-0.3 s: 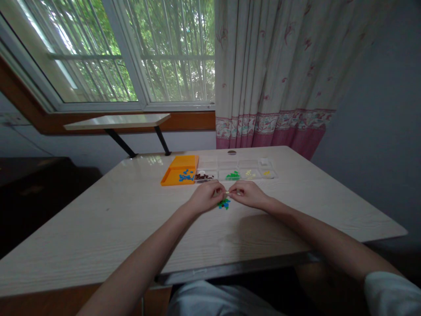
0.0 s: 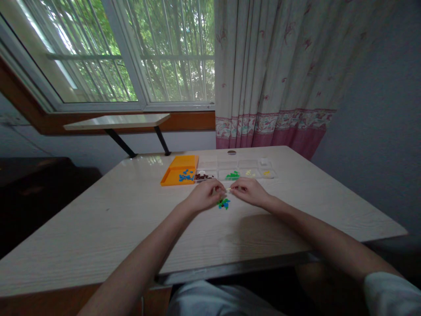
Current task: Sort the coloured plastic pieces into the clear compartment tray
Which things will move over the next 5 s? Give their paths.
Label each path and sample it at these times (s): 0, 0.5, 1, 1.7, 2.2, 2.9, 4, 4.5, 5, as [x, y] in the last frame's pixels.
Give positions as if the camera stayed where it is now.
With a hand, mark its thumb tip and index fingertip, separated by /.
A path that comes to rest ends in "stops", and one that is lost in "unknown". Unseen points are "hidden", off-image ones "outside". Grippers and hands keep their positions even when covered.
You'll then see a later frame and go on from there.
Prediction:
cream plastic piece: [230, 190] [245, 168] [245, 168] [246, 170] hidden hidden hidden hidden hidden
green plastic piece: hidden hidden hidden [223, 194] [227, 192] [243, 172] [237, 172] hidden hidden
left hand: [223, 193]/[224, 193] [218, 205]/[216, 203] [215, 203]/[216, 203] [219, 192]/[220, 194] [225, 193]/[226, 195] [221, 195]/[223, 196] [226, 201]/[228, 201] [226, 200]/[228, 200] [223, 192]/[225, 194]
right hand: [232, 190]/[231, 190] [248, 171]/[246, 171] [248, 171]/[246, 170] [248, 173]/[246, 172] [228, 195]/[227, 194] [245, 175]/[242, 174] [240, 174]/[238, 173] [238, 181]/[235, 180] [234, 191]/[228, 190]

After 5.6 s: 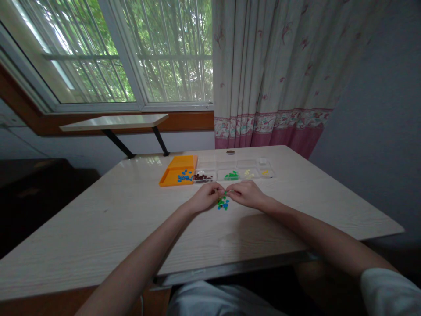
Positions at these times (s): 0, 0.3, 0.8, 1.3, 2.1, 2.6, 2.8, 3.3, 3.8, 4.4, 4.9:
green plastic piece: [226, 191] [226, 192] [225, 192] [232, 182] [243, 169] [240, 171] [236, 171] hidden hidden hidden hidden
green plastic piece: hidden hidden hidden hidden hidden hidden hidden hidden [225, 197] [226, 189] [227, 188]
right hand: [229, 193]/[227, 192] [229, 193]/[227, 192] [230, 192]/[226, 192] [234, 183]/[233, 183] [245, 171]/[244, 170] [242, 172]/[241, 171] [240, 172]/[239, 171] [236, 178]/[234, 177] [233, 188]/[230, 187] [230, 192]/[227, 190] [230, 189]/[228, 188]

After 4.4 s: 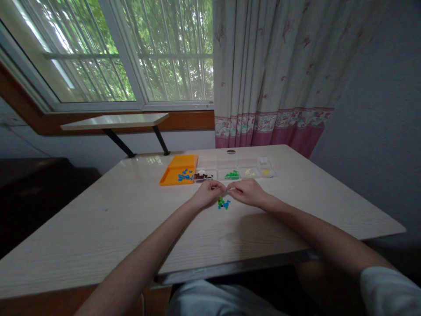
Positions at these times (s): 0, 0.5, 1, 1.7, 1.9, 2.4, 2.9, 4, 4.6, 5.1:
green plastic piece: [226, 189] [227, 187] [227, 187] [226, 187] [227, 187] [238, 173] [238, 173] [236, 173] [238, 172] hidden
left hand: [227, 189]/[226, 192] [229, 190]/[228, 191] [228, 188]/[227, 192] [228, 189]/[226, 192] [228, 188]/[227, 191] [219, 197]/[221, 199] [216, 196]/[220, 196] stops
right hand: [230, 191]/[228, 189] [231, 189]/[229, 188] [231, 189]/[227, 185] [231, 190]/[228, 187] [231, 189]/[228, 186] [241, 177]/[239, 175] [241, 177]/[238, 175] [240, 176]/[238, 173] [241, 174]/[240, 172] [235, 184]/[232, 184]

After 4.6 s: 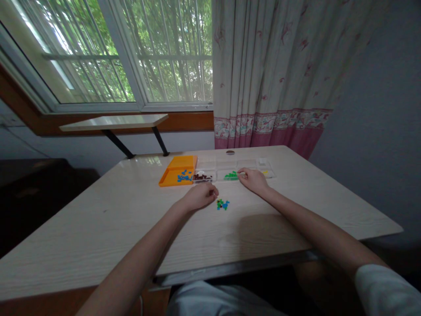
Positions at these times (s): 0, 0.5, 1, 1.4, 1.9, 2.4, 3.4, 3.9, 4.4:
cream plastic piece: hidden hidden [223, 194] [224, 193] [240, 175] [240, 175] [250, 170] hidden hidden
right hand: [240, 175]/[239, 173] [234, 185]/[231, 184] [227, 195]/[225, 194] [227, 194]/[225, 194] [240, 177]/[238, 176] [241, 177]/[239, 175] [252, 169]/[251, 169] [234, 185]/[231, 184] [231, 192]/[227, 191]

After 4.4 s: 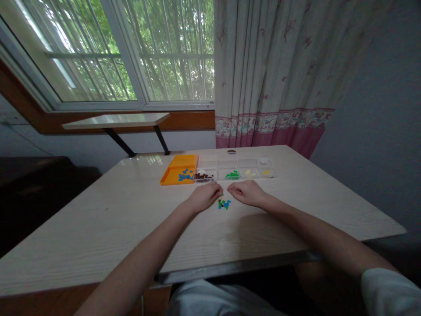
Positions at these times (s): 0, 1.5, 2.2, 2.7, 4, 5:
blue plastic piece: hidden hidden hidden hidden [227, 203] [226, 194]
right hand: [233, 191]/[228, 190] [240, 178]/[238, 176] [242, 177]/[239, 175] [241, 176]/[239, 174] [232, 201]/[227, 200] [229, 194]/[229, 196]

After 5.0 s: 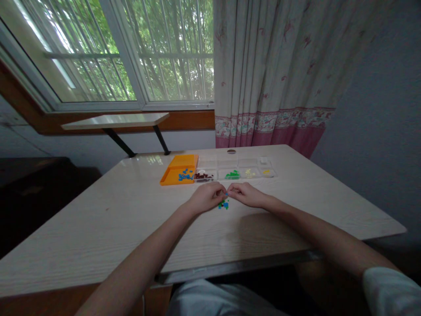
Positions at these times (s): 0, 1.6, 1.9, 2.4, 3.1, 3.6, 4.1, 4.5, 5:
blue plastic piece: [226, 194] [219, 175] [218, 174] [190, 172] hidden hidden hidden hidden hidden
left hand: [225, 196]/[225, 195] [217, 178]/[216, 177] [216, 177]/[215, 176] [190, 171]/[187, 173] [228, 188]/[227, 190] [231, 187]/[228, 190] [230, 187]/[227, 190] [230, 188]/[227, 191] [226, 184]/[223, 188]
right hand: [229, 194]/[229, 196] [231, 200]/[228, 201] [231, 200]/[228, 200] [232, 200]/[230, 200] [232, 187]/[229, 186] [232, 188]/[228, 187] [232, 189]/[230, 188] [232, 188]/[230, 188] [237, 181]/[235, 180]

